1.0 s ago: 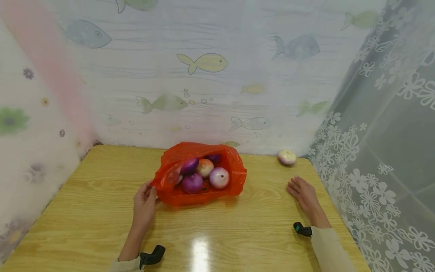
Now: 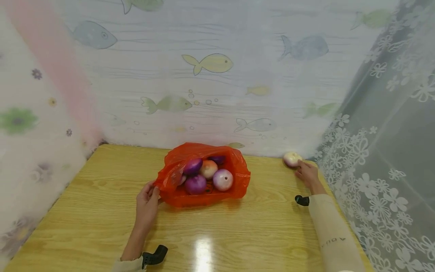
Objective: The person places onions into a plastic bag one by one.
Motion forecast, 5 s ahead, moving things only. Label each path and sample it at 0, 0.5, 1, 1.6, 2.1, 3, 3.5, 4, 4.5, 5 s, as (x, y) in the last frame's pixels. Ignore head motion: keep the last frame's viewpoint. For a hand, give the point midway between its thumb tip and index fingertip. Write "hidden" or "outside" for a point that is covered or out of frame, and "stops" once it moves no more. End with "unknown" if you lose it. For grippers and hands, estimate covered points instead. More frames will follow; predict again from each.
pale white onion with purple tinge: (292, 159) (291, 159) (290, 159) (285, 164) (282, 173) (263, 174) (242, 164) (218, 168) (213, 165) (213, 162)
right hand: (299, 161) (295, 158) (293, 159) (289, 163) (286, 171) (270, 171) (247, 160) (222, 163) (216, 160) (216, 159)

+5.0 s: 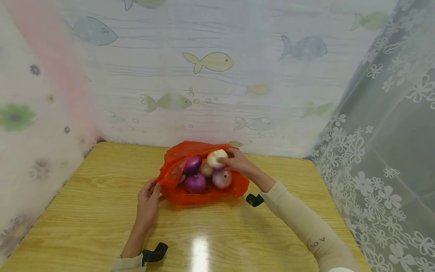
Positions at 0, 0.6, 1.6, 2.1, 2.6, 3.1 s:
pale white onion with purple tinge: (217, 159) (212, 191) stops
right hand: (216, 157) (219, 157) (228, 154) (251, 157) (264, 170) (272, 178)

